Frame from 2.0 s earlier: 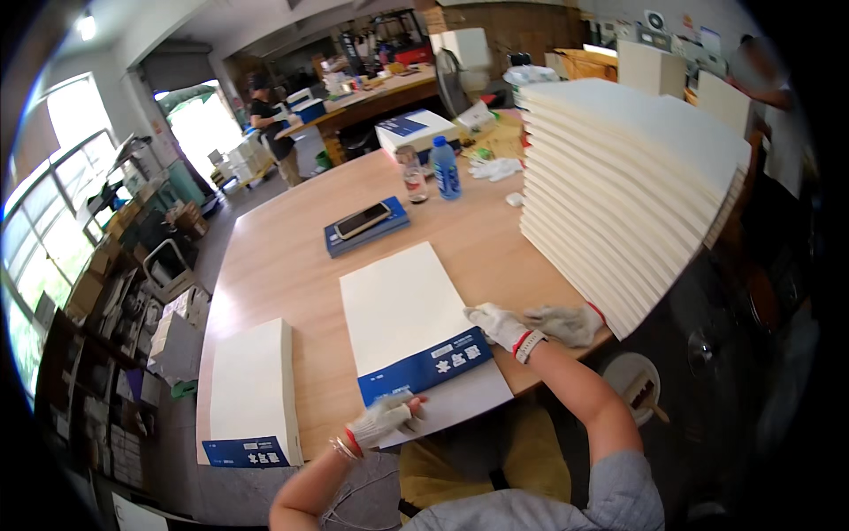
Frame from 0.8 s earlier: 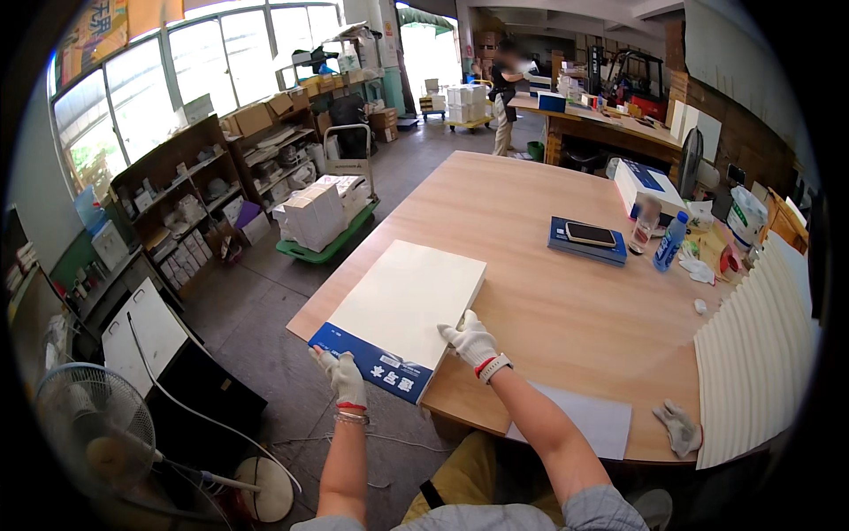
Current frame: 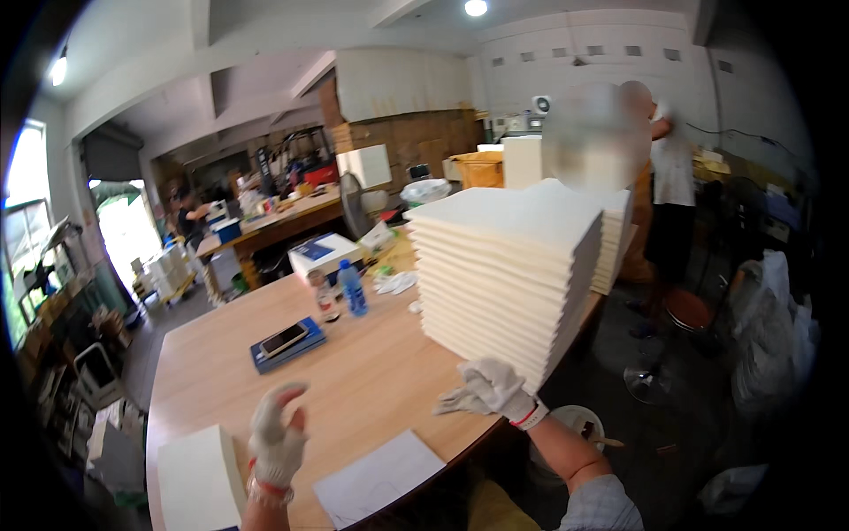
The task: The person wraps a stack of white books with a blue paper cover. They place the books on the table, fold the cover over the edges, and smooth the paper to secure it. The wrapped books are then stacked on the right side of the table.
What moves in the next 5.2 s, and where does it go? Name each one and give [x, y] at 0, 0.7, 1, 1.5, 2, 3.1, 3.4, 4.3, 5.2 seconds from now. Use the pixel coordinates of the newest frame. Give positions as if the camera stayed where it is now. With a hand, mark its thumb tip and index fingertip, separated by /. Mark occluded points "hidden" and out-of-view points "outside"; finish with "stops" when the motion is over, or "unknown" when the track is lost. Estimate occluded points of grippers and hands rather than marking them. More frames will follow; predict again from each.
white book: [511, 212] [506, 209] [501, 206] [381, 354] [347, 425] [341, 425] [341, 425] [336, 419] [339, 418]
blue paper cover with white back: [378, 478] [378, 478] [378, 478] [378, 478] [378, 478] [378, 478] [378, 478] [396, 482] [362, 461]
left hand: [296, 412]/[299, 392] [504, 196]/[520, 213] [489, 212]/[498, 216] [312, 395]/[320, 372] [304, 457]/[305, 456] [333, 520]/[316, 500] [333, 520]/[315, 501] [359, 519]/[349, 493] [324, 474]/[316, 434]
right hand: [464, 381]/[467, 366] [544, 387]/[541, 373] [515, 400]/[504, 393] [468, 320]/[433, 337] [388, 414]/[394, 416] [388, 418]/[393, 415] [390, 421]/[402, 418] [390, 442]/[395, 440] [390, 436]/[401, 424]

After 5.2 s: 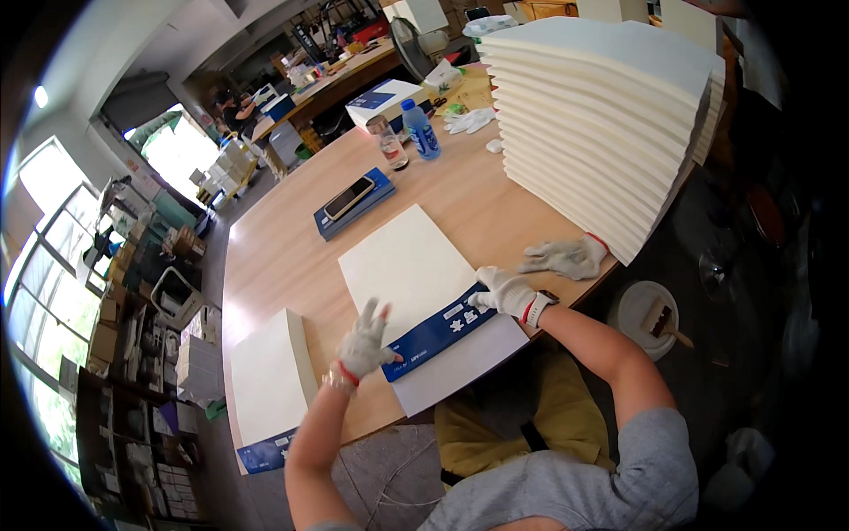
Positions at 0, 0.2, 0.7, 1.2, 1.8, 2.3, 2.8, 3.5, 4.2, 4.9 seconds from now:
white book: [414, 283] [403, 282] [415, 281] [412, 285] [391, 291] [272, 389] [284, 391] [266, 386] stops
white book: [604, 49] [604, 49] [604, 49] [604, 49] [604, 49] [604, 49] [604, 49] [604, 49] [611, 31] [565, 78]
blue paper cover with white back: [439, 332] [422, 349] [446, 328] [446, 331] [399, 343] [283, 450] [296, 449] [276, 446] stops
left hand: [398, 351]/[389, 305] [402, 358]/[439, 320] [410, 347]/[450, 325] [415, 351]/[431, 329] [390, 351]/[398, 357] [267, 456]/[251, 472] [266, 461]/[259, 470] [559, 125]/[575, 132] [643, 54]/[626, 55] [470, 105]/[487, 104]
right hand: [470, 300]/[482, 285] [450, 317]/[451, 308] [390, 387]/[392, 387] [476, 281]/[484, 278] [424, 261]/[422, 261] [292, 370]/[301, 356] [307, 365]/[318, 347] [526, 259]/[525, 266] [518, 259]/[517, 269] [556, 223]/[541, 220]

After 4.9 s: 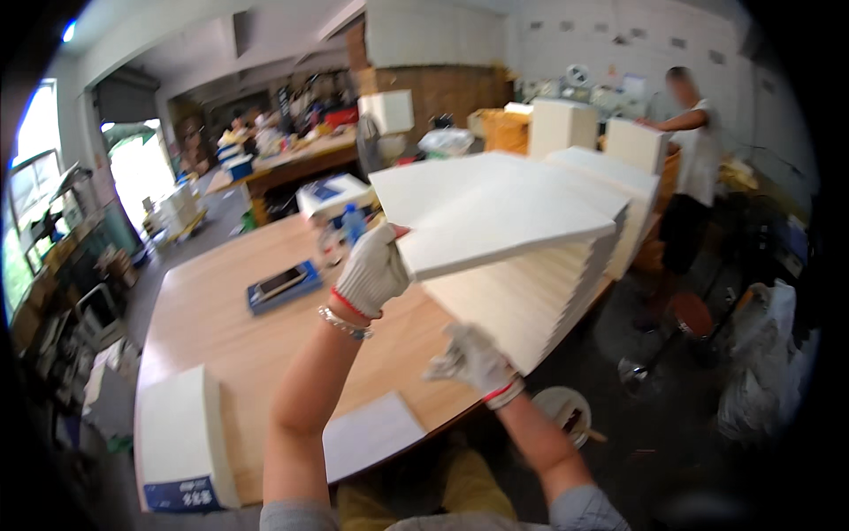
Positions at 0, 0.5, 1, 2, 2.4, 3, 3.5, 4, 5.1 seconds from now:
white book: [484, 210] [346, 379] [340, 382] [335, 384] [330, 376] stops
left hand: [396, 226]/[411, 227] [281, 401]/[287, 388] [278, 412]/[273, 411] [306, 476]/[290, 455] [335, 482]/[315, 453] [312, 467]/[312, 457] [331, 463]/[324, 460] [339, 471]/[334, 466] [383, 457]/[376, 454]
right hand: [459, 335]/[446, 331] [378, 364]/[386, 371] [376, 375]/[381, 375] [378, 378]/[390, 377] [374, 403]/[376, 398] [377, 394]/[382, 404] stops

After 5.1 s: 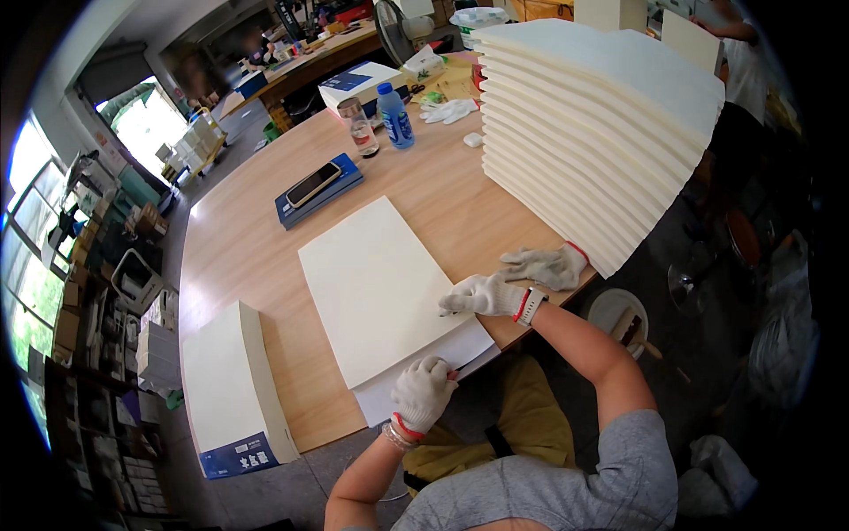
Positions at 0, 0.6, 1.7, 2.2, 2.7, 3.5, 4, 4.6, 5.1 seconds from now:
white book: [381, 287] [377, 277] [377, 274] [374, 275] [358, 279] [225, 396] [216, 387] stops
blue paper cover with white back: [438, 361] [402, 343] [413, 332] [408, 334] [381, 328] [240, 459] [230, 459] stops
left hand: [453, 377]/[444, 374] [355, 363]/[350, 365] [369, 353]/[410, 330] [384, 368]/[396, 336] [367, 341]/[374, 354] [229, 464]/[217, 478] [269, 459]/[239, 455] [400, 344]/[402, 323] [611, 93]/[624, 117]
right hand: [442, 304]/[446, 313] [436, 323]/[446, 310] [368, 386]/[368, 385] [446, 274]/[454, 269] [403, 240]/[403, 249] [249, 381]/[267, 357] [388, 368]/[383, 359] [454, 421]/[448, 404] [542, 385]/[533, 367]

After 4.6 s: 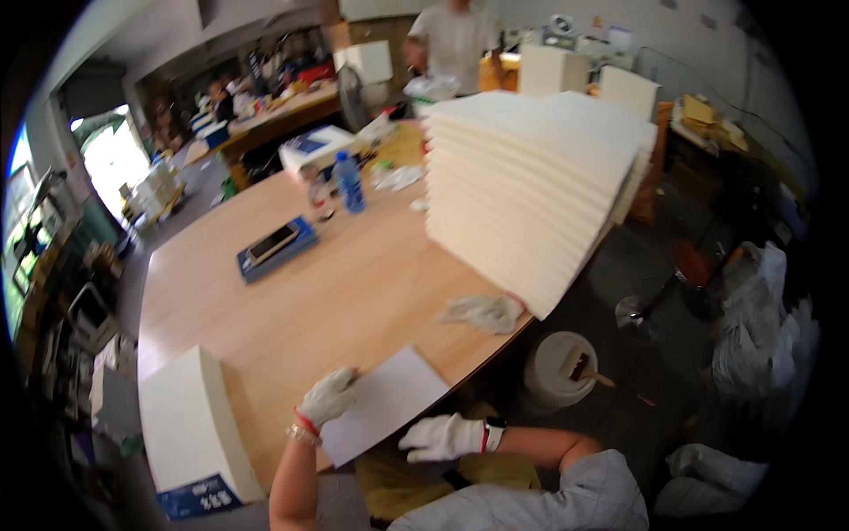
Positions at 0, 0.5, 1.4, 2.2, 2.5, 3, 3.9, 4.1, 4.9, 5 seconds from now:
white book: [537, 129] [537, 129] [534, 118] [344, 343] [333, 343] [330, 344] [331, 345] [330, 343] [328, 331] [329, 333]
blue paper cover with white back: [385, 404] [385, 404] [385, 404] [385, 404] [385, 404] [385, 404] [385, 404] [385, 404] [358, 389] [357, 392]
left hand: [354, 392]/[354, 374] [528, 156]/[541, 175] [515, 114]/[533, 122] [291, 376]/[296, 360] [295, 384]/[295, 384] [327, 448]/[301, 429] [332, 455]/[306, 430] [338, 453]/[311, 428] [317, 418]/[312, 413] [317, 414]/[311, 413]
right hand: [412, 459]/[405, 445] [490, 417]/[480, 403] [499, 411]/[488, 399] [393, 315]/[398, 324] [382, 327]/[386, 329] [386, 333]/[390, 328] [384, 335]/[389, 329] [388, 331]/[399, 327] [390, 366]/[398, 362] [388, 370]/[400, 360]

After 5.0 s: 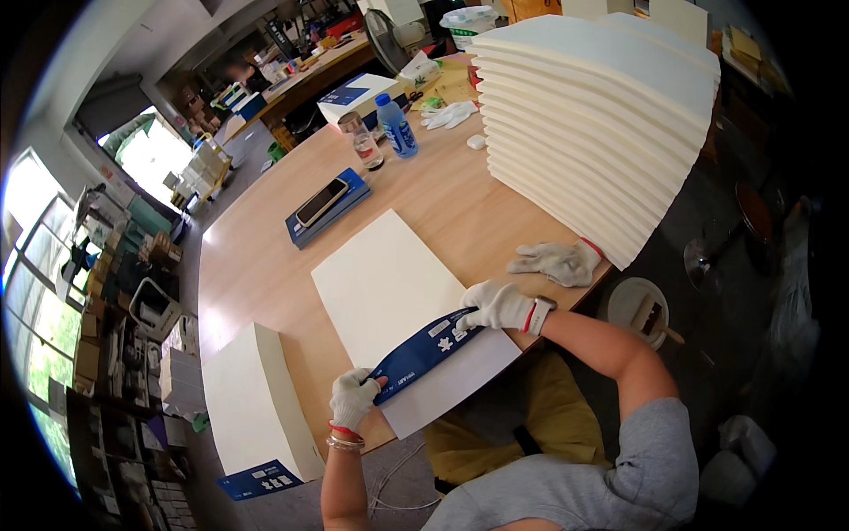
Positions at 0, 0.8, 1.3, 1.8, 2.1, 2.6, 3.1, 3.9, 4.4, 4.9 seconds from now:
white book: [393, 291] [391, 291] [381, 285] [390, 288] [398, 284] [348, 314] [204, 417] [223, 426] stops
white book: [597, 58] [597, 58] [597, 58] [597, 58] [597, 58] [597, 58] [597, 58] [597, 58] [597, 58] [629, 40]
blue paper cover with white back: [424, 353] [432, 344] [436, 340] [428, 347] [433, 338] [377, 358] [241, 473] [245, 493] hidden hidden
loose work glove with red cuff: [557, 262] [557, 268] [387, 401] [542, 258] [552, 263] stops
left hand: [382, 378]/[376, 376] [398, 367]/[457, 326] [405, 363]/[453, 329] [390, 370]/[443, 330] [421, 384]/[416, 370] [377, 361]/[382, 372] [242, 471]/[221, 478] [241, 434]/[213, 421] [631, 92]/[610, 66] [648, 48]/[631, 65]
right hand: [459, 326]/[472, 314] [550, 270]/[544, 268] [397, 417]/[380, 405] [533, 268]/[529, 250] [464, 272]/[468, 278] [400, 259]/[401, 262] [269, 361]/[274, 351] [394, 307]/[389, 297] [638, 188]/[661, 171] [635, 188]/[655, 180]

